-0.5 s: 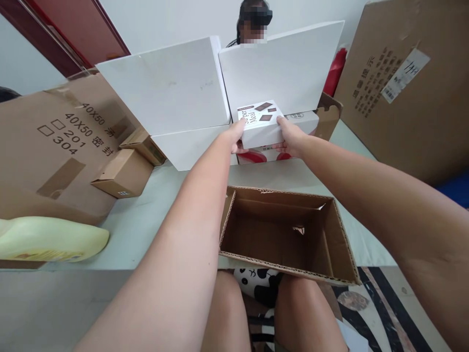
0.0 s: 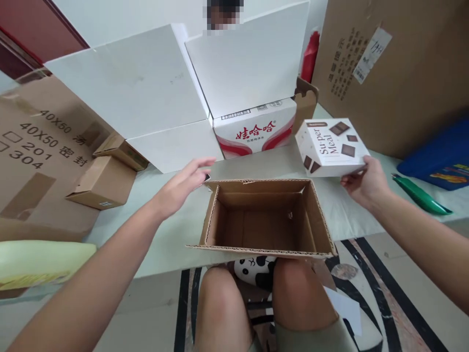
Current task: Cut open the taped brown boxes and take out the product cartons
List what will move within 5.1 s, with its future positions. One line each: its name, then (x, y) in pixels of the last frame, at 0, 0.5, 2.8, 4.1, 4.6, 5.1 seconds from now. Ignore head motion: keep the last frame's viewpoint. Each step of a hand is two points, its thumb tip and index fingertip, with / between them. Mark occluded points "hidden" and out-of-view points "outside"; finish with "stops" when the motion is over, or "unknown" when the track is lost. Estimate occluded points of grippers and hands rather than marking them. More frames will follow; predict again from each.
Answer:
large brown box with green print: (264, 219) hidden (349, 141) hidden hidden hidden
white chocolate-print carton: (331, 147) (315, 141) (272, 131) hidden hidden hidden
right hand: (356, 158)/(348, 160) (331, 144)/(335, 144) (344, 159)/(441, 118) (244, 166)/(243, 151) (128, 204)/(118, 194) (99, 210)/(91, 198)

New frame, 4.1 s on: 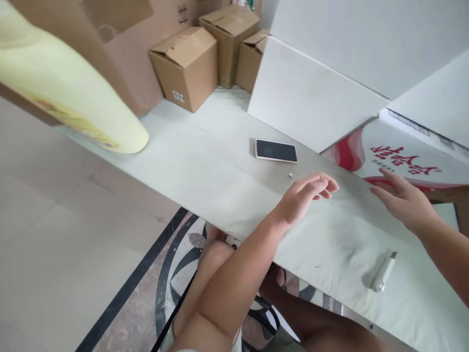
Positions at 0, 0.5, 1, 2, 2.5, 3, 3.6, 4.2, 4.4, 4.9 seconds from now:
long brown cardboard box: (186, 66) (186, 66) (194, 70) (201, 115) (251, 168) (313, 215) (309, 214) (337, 236) (352, 249) (349, 247)
white utility knife: (384, 272) (384, 272) (384, 272) (384, 272) (384, 272) (384, 272) (394, 261) outside outside outside
left hand: (327, 180)/(333, 193) (222, 151)/(234, 163) (190, 149)/(201, 156) (185, 149)/(186, 146) (202, 148)/(196, 145) (323, 217)/(315, 201) (324, 232)/(322, 221) (356, 264)/(339, 238) (373, 276)/(354, 250) (365, 269)/(354, 248)
right hand: (366, 185)/(372, 167) (212, 113)/(207, 91) (178, 93)/(176, 69) (205, 161)/(233, 121) (257, 217)/(287, 175) (347, 272)/(372, 238) (380, 260)/(384, 245) outside outside outside

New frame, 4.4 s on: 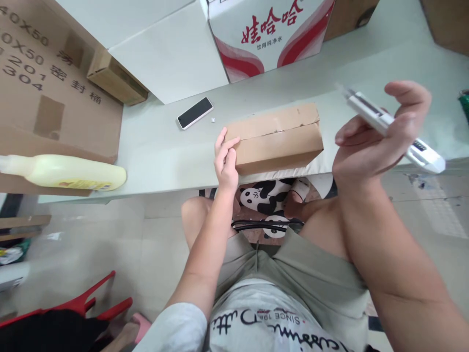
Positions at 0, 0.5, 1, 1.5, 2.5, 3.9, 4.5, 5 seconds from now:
white utility knife: (392, 127) (335, 150) (323, 156) (322, 153) (340, 135) (334, 125) (340, 126) (340, 126)
left hand: (232, 150)/(239, 142) (231, 149)/(235, 141) (231, 149)/(236, 143) (231, 149)/(237, 143) (232, 150)/(237, 143) (231, 149)/(228, 138) (230, 173)/(231, 160) (217, 138)/(227, 145)
right hand: (396, 112)/(372, 112) (306, 151)/(302, 145) (298, 149)/(299, 152) (291, 145)/(301, 149) (300, 127)/(313, 135) (312, 136)/(312, 130) (325, 123)/(293, 133) (332, 116)/(300, 126)

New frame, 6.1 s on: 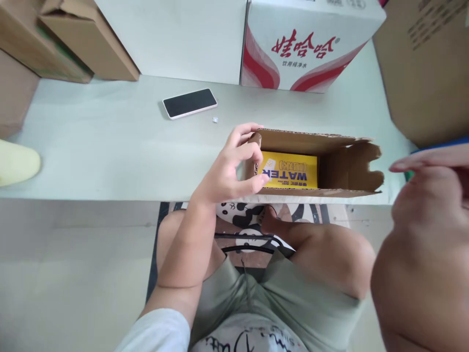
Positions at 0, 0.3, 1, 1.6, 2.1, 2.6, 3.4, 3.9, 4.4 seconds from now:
long brown cardboard box: (315, 164) (312, 173) (303, 167) (321, 171) (284, 172) (283, 138) (276, 131) stops
yellow WATER carton: (289, 171) (288, 176) (285, 170) (306, 182) (398, 136) outside outside outside outside
left hand: (278, 187)/(251, 175) (274, 195)/(252, 182) (270, 207)/(256, 171) (268, 227)/(260, 181) (259, 204)/(238, 162) (259, 175)/(242, 129) outside outside outside
right hand: (402, 165)/(388, 157) (302, 189)/(289, 168) (291, 182)/(274, 153) (316, 207)/(315, 176) (438, 229)/outside unknown

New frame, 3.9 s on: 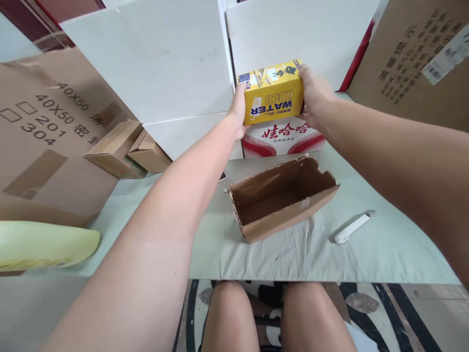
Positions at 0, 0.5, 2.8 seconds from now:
yellow WATER carton: (271, 93) (270, 99) (342, 123)
left hand: (245, 76)/(260, 97) (243, 83)/(255, 106) (236, 195)/(239, 202)

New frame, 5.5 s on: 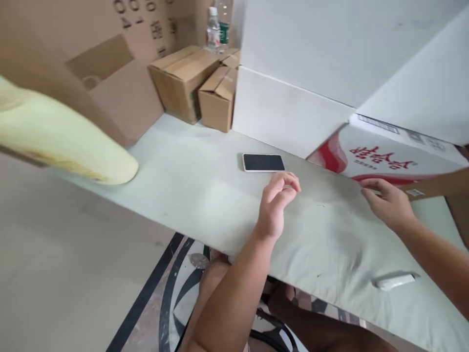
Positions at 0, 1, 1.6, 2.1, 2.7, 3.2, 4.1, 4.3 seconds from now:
white utility knife: (396, 282) hidden hidden (384, 279) (392, 257) (463, 286) outside outside
small brown taped box: (218, 98) (212, 112) (294, 228) (330, 224) (341, 228) (358, 236) (373, 254) (375, 255)
left hand: (295, 190)/(296, 195) (199, 166)/(208, 175) (252, 181)/(252, 180) (314, 203)/(308, 198) (335, 213)/(323, 201) (337, 240)/(332, 215) (368, 258)/(342, 225) (372, 263)/(344, 227)
right hand: (352, 187)/(350, 182) (217, 135)/(212, 111) (318, 249)/(334, 229) (383, 258)/(388, 260) (400, 270)/(401, 250) (443, 277)/(456, 273) outside (466, 290)/(466, 311)

